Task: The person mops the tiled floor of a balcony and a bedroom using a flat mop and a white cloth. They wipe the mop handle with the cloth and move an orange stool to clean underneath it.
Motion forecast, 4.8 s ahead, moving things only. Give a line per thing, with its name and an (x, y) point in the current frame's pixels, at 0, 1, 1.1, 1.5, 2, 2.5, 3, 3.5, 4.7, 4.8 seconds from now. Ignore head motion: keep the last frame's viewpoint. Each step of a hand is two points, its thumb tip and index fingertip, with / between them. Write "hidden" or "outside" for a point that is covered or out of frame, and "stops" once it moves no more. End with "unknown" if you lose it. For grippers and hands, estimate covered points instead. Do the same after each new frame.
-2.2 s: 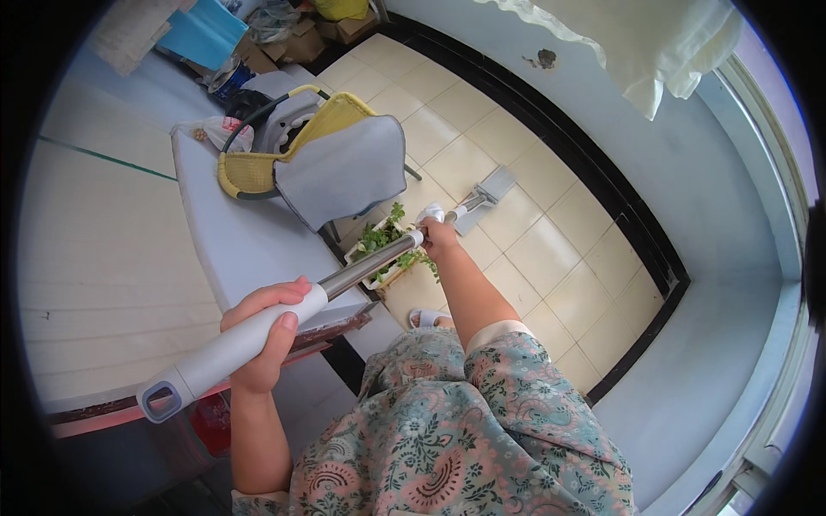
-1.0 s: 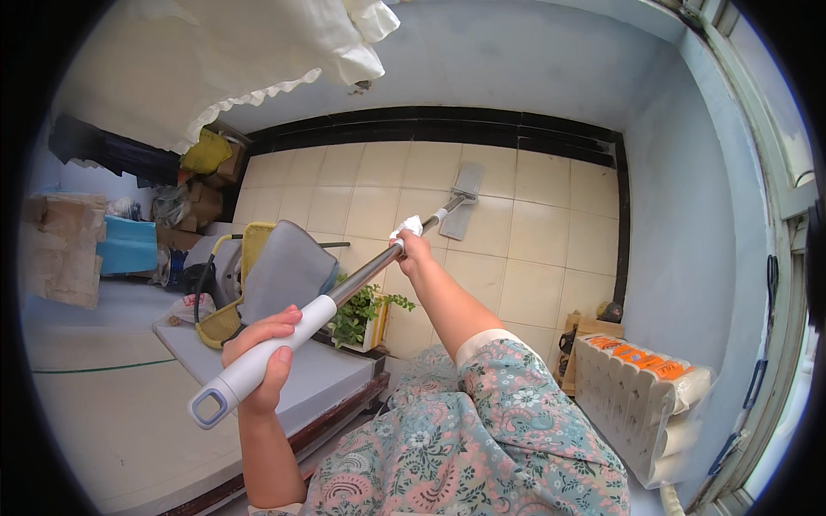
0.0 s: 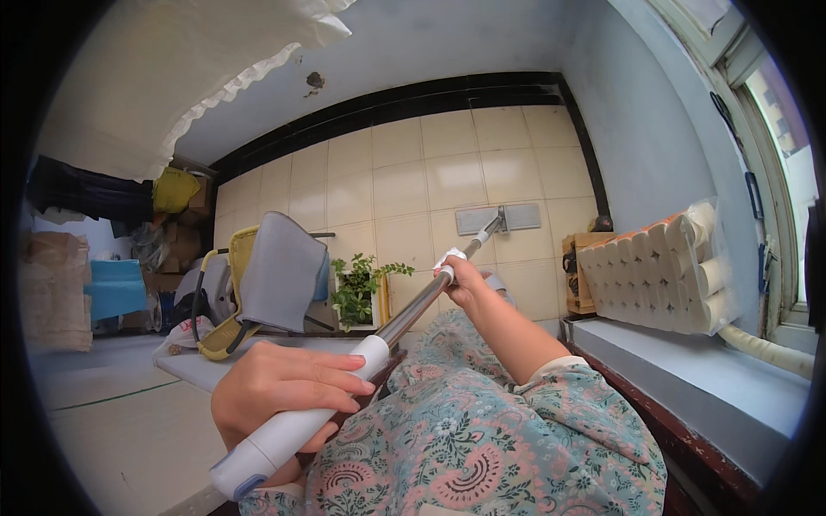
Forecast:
flat mop with white grip and metal pole: (426, 297) (435, 378) (430, 367) (423, 344) (435, 466) (455, 392) (426, 430) (456, 401) (454, 401) (445, 410)
white cloth wipe: (450, 259) (443, 344) (438, 331) (422, 302) (434, 432) (466, 334) (442, 389) (480, 352) (474, 338) (467, 350)
left hand: (344, 422)/(350, 397) (401, 473)/(388, 451) (407, 461)/(398, 438) (421, 404)/(408, 383) outside/(423, 515) (435, 457)/(433, 436) (400, 507)/(396, 486) (406, 471)/(415, 449) (412, 489)/(409, 465) (403, 501)/(399, 479)
right hand: (445, 260)/(448, 258) (433, 353)/(449, 337) (429, 341)/(444, 322) (422, 318)/(436, 289) (435, 441)/(441, 409) (463, 350)/(480, 321) (435, 403)/(457, 373) (470, 363)/(488, 346) (467, 351)/(476, 335) (459, 364)/(477, 341)

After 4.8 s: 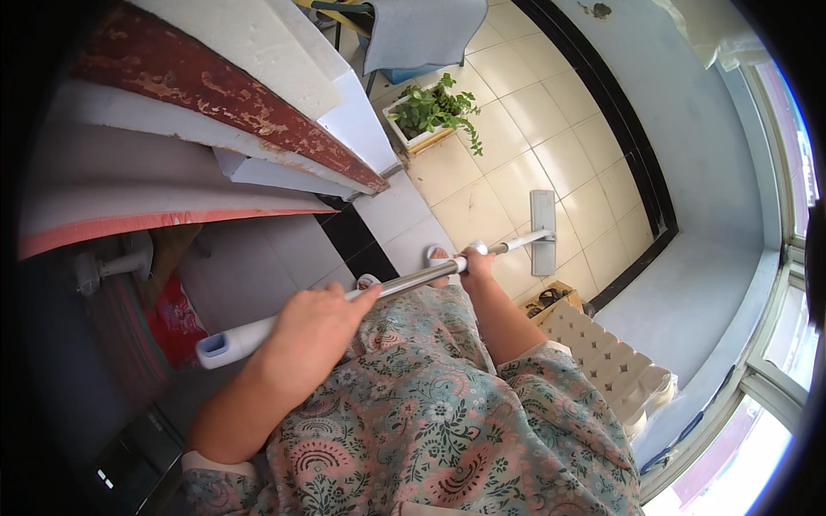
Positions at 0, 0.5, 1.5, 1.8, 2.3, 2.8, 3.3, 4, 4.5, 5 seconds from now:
flat mop with white grip and metal pole: (441, 270) (450, 239) (560, 294) (516, 321) (456, 313) (447, 294) (440, 291) (359, 258) (393, 243) (386, 245)
white cloth wipe: (476, 249) (461, 219) (554, 261) (518, 286) (472, 273) (458, 253) (464, 262) (413, 203) (415, 189) (410, 190)
left hand: (337, 316)/(368, 286) (304, 309)/(350, 254) (502, 378)/(552, 360) (367, 396)/(451, 391) (250, 419)/(319, 411) (150, 357)/(189, 342) (183, 377)/(182, 345) unknown
right hand: (462, 250)/(487, 253) (451, 219)/(478, 230) (546, 260)/(550, 262) (510, 285)/(516, 287) (463, 274)/(475, 285) (448, 252)/(469, 271) (458, 257)/(470, 265) (398, 212)/(402, 206) (404, 202)/(419, 194) (406, 199)/(411, 190)

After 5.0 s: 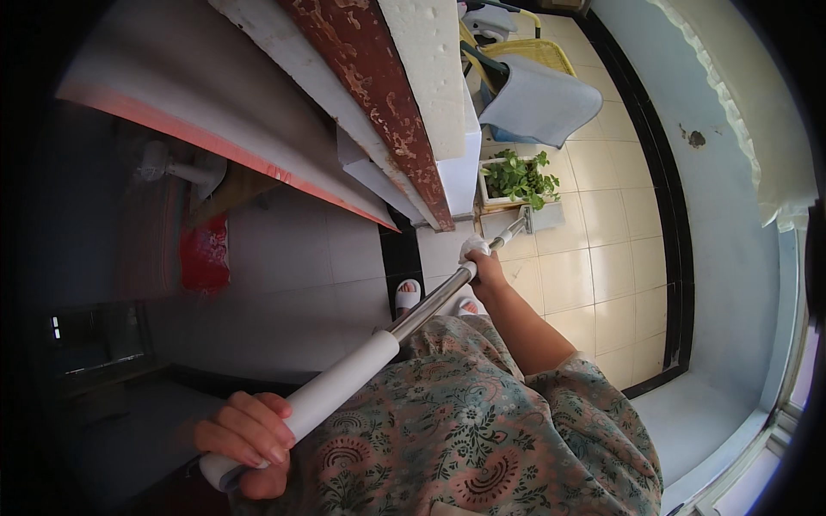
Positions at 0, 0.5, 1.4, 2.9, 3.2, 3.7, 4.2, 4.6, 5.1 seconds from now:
flat mop with white grip and metal pole: (450, 286) (449, 307) (443, 311) (485, 309) (433, 324) (438, 293) (403, 324) (407, 301) (383, 274)
white cloth wipe: (475, 246) (477, 272) (470, 277) (515, 276) (490, 287) (506, 277) (530, 260) (493, 249) (437, 220)
left hand: (277, 489)/(261, 454) (251, 429)/(248, 415) (227, 428)/(231, 413) (341, 403)/(340, 401) (271, 416)/(268, 416) (301, 392)/(295, 380) (329, 359)/(347, 309) (417, 332)/(450, 286) (402, 295)/(412, 209)
right hand: (469, 252)/(475, 246) (470, 275)/(478, 273) (461, 281)/(472, 277) (512, 276)/(509, 276) (484, 283)/(482, 287) (499, 253)/(495, 253) (550, 249)/(518, 242) (509, 246)/(481, 229) (470, 230)/(464, 210)

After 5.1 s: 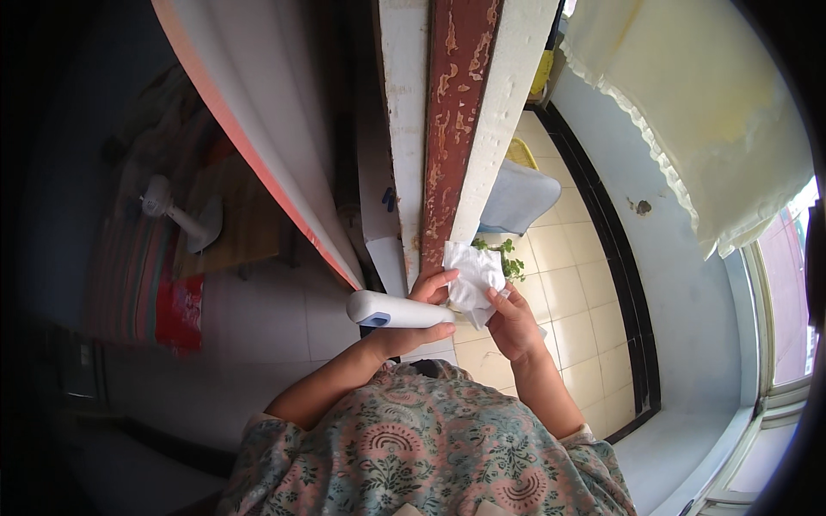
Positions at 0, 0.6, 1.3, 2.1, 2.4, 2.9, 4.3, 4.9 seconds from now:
flat mop with white grip and metal pole: (435, 316) (450, 347) (439, 363) (448, 360) (457, 370) (476, 364) (548, 335) (606, 338)
white cloth wipe: (472, 279) (482, 281) (480, 309) (498, 324) (518, 333) (514, 343) (536, 340) (599, 324)
left hand: (452, 330)/(456, 270) (431, 353)/(460, 318) (473, 321)/(479, 309) (475, 300)/(488, 292) (510, 336)/(519, 328) (504, 320)/(507, 303) (488, 411)/(486, 383) (639, 318)/(638, 330)
right hand: (494, 286)/(485, 274) (499, 279)/(494, 265) (472, 321)/(464, 318) (528, 326)/(521, 322) (544, 336)/(539, 325) (544, 357)/(536, 346) (531, 316)/(528, 318) (587, 324)/(585, 324)

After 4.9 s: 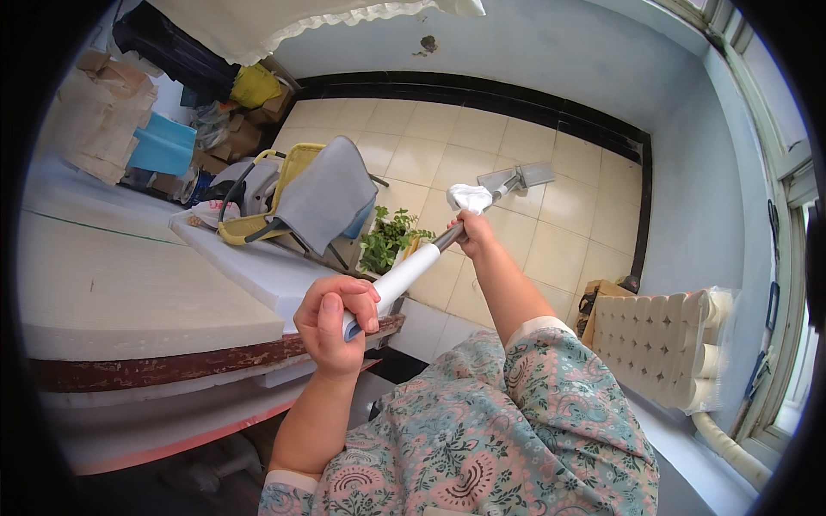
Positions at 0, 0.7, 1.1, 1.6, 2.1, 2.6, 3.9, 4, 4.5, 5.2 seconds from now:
flat mop with white grip and metal pole: (448, 239) (343, 425) (357, 448) (371, 420) (338, 395) (349, 402) (571, 329) (588, 327) (623, 262) (616, 267)
white cloth wipe: (470, 197) (412, 356) (438, 379) (446, 361) (410, 326) (407, 333) (537, 335) (564, 325) (528, 227) (578, 249)
left hand: (328, 297)/(362, 289) outside outside/(218, 514) (224, 515)/outside (187, 497)/(206, 503) (209, 495)/(234, 498) (521, 466)/(617, 253) (572, 344)/(580, 231) (514, 232)/(529, 226) (568, 255)/(601, 231)
right hand: (458, 215)/(460, 213) (387, 363)/(390, 356) (413, 382)/(417, 377) (412, 359)/(418, 359) (372, 336)/(380, 332) (382, 349)/(397, 338) (596, 281)/(543, 280) (642, 297)/(563, 257) (600, 245)/(637, 194) (580, 261)/(588, 225)

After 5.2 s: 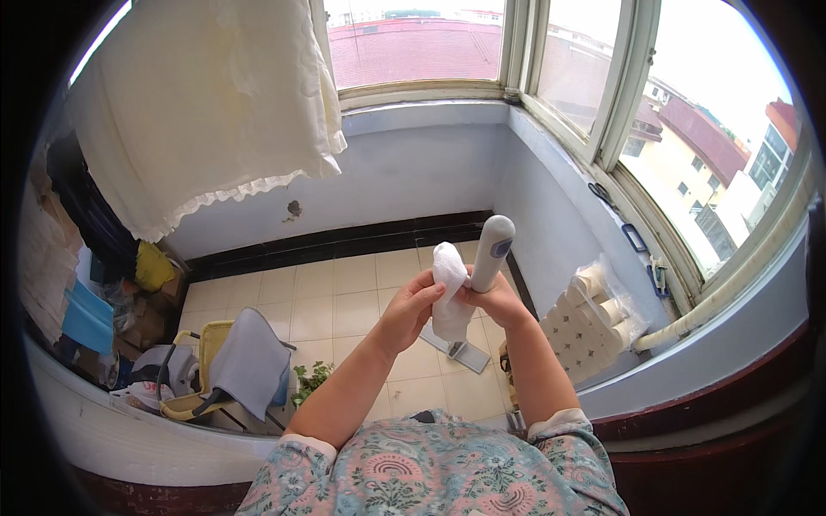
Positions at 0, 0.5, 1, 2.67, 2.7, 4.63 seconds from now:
flat mop with white grip and metal pole: (478, 286) (512, 267) (493, 261) (486, 242) (487, 244) hidden
white cloth wipe: (449, 286) (463, 274) (424, 273) (416, 278) (406, 281) (399, 399)
left hand: (441, 285)/(455, 270) (421, 242)/(421, 244) (403, 248)/(411, 237) (399, 280)/(404, 272) (395, 283)/(400, 274) (400, 409)/(402, 401)
right hand: (454, 293)/(451, 277) (491, 257)/(493, 243) (478, 252)/(474, 242) (466, 240)/(465, 232) (470, 240)/(470, 235) unknown

